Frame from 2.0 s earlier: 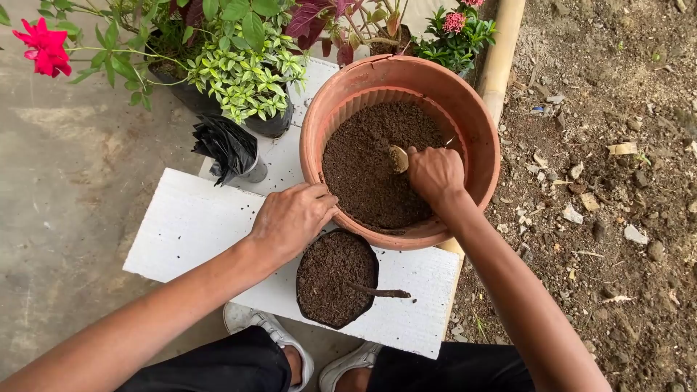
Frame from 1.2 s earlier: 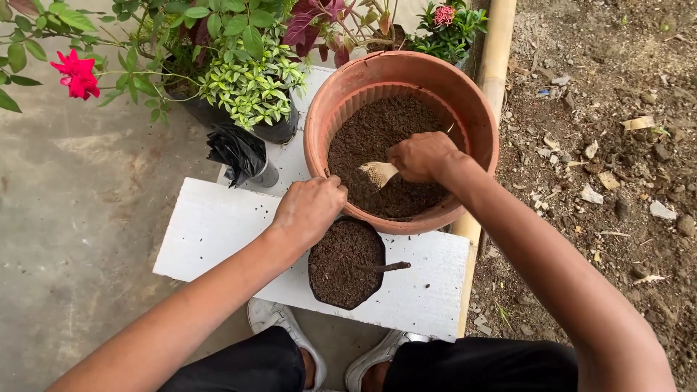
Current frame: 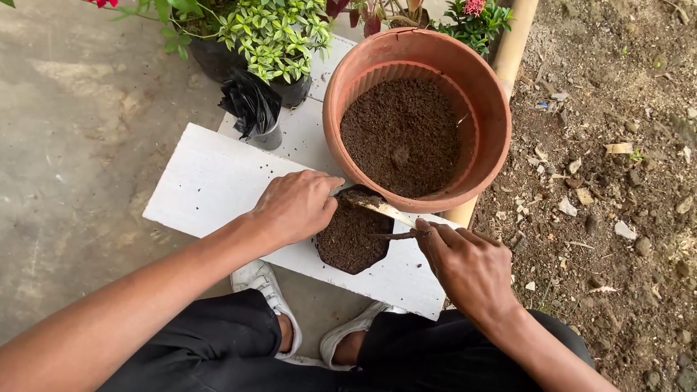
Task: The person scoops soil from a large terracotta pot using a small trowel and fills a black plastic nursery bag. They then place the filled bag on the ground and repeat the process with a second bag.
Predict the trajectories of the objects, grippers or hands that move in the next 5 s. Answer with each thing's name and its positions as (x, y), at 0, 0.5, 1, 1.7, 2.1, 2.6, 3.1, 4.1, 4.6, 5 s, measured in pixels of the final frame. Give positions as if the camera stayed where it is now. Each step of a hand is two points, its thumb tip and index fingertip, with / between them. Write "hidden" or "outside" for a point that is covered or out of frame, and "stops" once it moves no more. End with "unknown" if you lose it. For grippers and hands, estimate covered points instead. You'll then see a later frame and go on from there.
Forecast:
cream plastic scoop: (392, 213) (408, 210) (391, 211) (382, 216) (384, 209) (387, 223) (383, 233) (402, 236) (382, 267) (391, 255)
left hand: (325, 197)/(333, 185) (327, 198)/(335, 186) (334, 195)/(333, 189) (332, 194)/(337, 193) (335, 194)/(339, 193) (335, 195)/(337, 194) (339, 199)/(337, 193) (380, 242)/(384, 230) (375, 232)/(378, 222) (375, 230)/(376, 219)
right hand: (427, 237)/(426, 236) (430, 226)/(426, 216) (413, 218)/(409, 212) (397, 212)/(404, 218) (395, 216)/(404, 217) (405, 228)/(413, 234) (431, 273)/(396, 237) (436, 269)/(417, 239) (419, 283)/(396, 251) (442, 266)/(401, 238)

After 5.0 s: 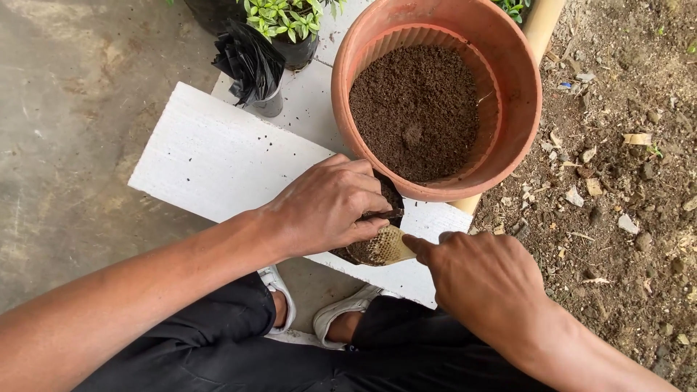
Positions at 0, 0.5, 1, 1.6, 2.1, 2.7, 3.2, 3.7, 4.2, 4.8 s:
cream plastic scoop: (396, 246) (411, 224) (408, 195) (368, 255) (371, 251) (441, 124) (395, 112) (421, 126) (440, 185) (409, 213)
left hand: (382, 221)/(385, 209) (380, 223)/(387, 208) (377, 227)/(382, 214) (377, 223)/(383, 208) (374, 223)/(375, 206) (376, 228)/(374, 217) (380, 236)/(378, 229) (378, 232)/(373, 224) (377, 228)/(374, 217) (372, 229)/(373, 219)
right hand: (452, 263)/(409, 229) (451, 222)/(430, 210) (456, 198)/(408, 176) (411, 275)/(385, 234) (423, 276)/(387, 237) (459, 142)/(451, 128) (414, 125)/(405, 111) (444, 136)/(432, 125) (479, 203)/(465, 183) (442, 244)/(435, 204)

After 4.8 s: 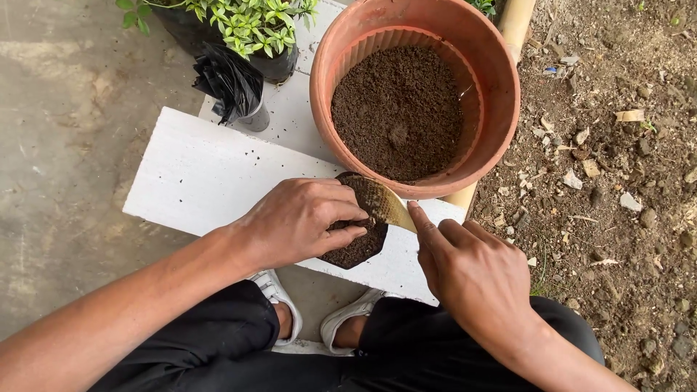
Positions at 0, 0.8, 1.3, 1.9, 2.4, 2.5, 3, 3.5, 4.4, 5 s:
cream plastic scoop: (394, 210) (405, 207) (385, 194) (380, 131) (431, 137) (437, 142) (396, 218) (409, 228) (376, 206) (386, 204)
right hand: (429, 239)/(419, 199) (443, 222)/(429, 191) (423, 196)/(411, 203) (398, 140)/(398, 137) (452, 146)/(445, 142) (461, 154)/(451, 146) (428, 246)/(420, 204) (436, 252)/(442, 219) (399, 209)/(403, 211) (396, 215)/(401, 202)

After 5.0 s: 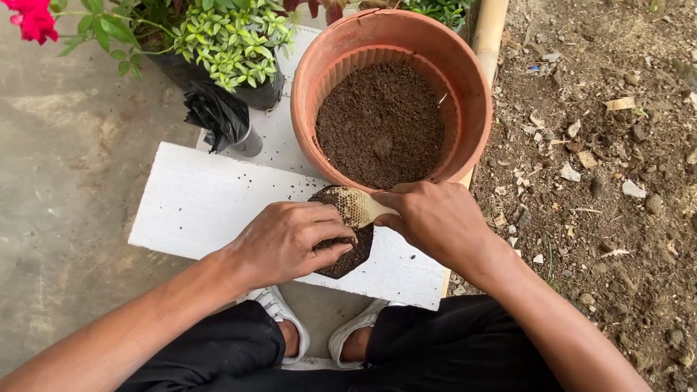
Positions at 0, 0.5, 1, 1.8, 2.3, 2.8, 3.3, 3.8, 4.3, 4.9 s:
cream plastic scoop: (367, 209) (373, 257) (352, 266) (408, 156) (400, 158) (401, 143) stops
soil-filled black nursery bag with stem cutting: (340, 234) (340, 234) (340, 234) (340, 234) (341, 235) (342, 226) (354, 219) (339, 205) (126, 169) (91, 143)
left hand: (347, 245)/(345, 237) (339, 236)/(336, 229) (339, 242)/(342, 231) (347, 241)/(349, 200) (308, 211)/(292, 219) (298, 220)/(285, 234) (311, 215)/(301, 227) (277, 215)/(273, 228) (71, 199)/(73, 214) (56, 170)/(59, 179)
right hand: (380, 220)/(386, 207) (394, 262)/(404, 262) (370, 269)/(396, 265) (426, 154)/(426, 158) (424, 145)/(429, 141) (376, 198)/(392, 210) (389, 187)/(400, 198) (395, 177)/(398, 170) (161, 118)/(191, 116) (107, 110)/(134, 112)

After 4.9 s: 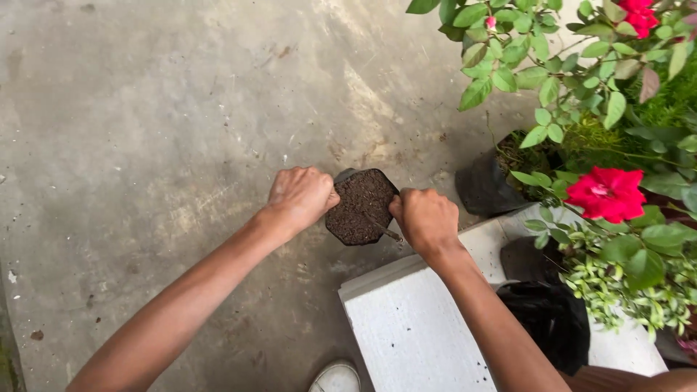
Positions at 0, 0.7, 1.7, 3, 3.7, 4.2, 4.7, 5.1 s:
soil-filled black nursery bag with stem cutting: (362, 207) (361, 196) (359, 196) (342, 219) stops
left hand: (320, 195)/(318, 209) (336, 189)/(331, 191) (339, 176)/(330, 183) (422, 259)/(446, 231) outside outside outside outside
right hand: (398, 203)/(406, 214) (392, 192)/(398, 200) (392, 202)/(398, 208) outside outside outside outside outside

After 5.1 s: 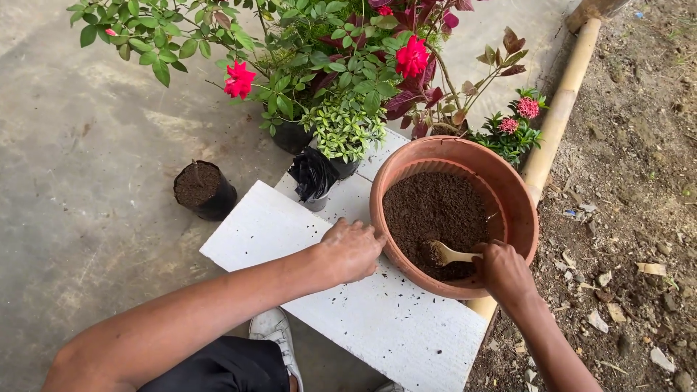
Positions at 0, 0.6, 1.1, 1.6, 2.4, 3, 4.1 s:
cream plastic scoop: (453, 256) (448, 255) (453, 254) (473, 254) stops
empty flat black nursery bag: hidden hidden hidden hidden (331, 170) (333, 169) (453, 242)
left hand: (371, 263)/(379, 238) (355, 225)/(355, 223) (315, 165)/(319, 165) (325, 165)/(317, 165) (330, 182)/(328, 193) (328, 189)/(333, 183) (422, 215)/(393, 252)
right hand: (480, 262)/(471, 256) (467, 264)/(468, 262) (469, 260)/(469, 256) (395, 213)/(394, 204) (337, 168)/(341, 166) (342, 156)/(349, 163) (507, 242)/(534, 221)

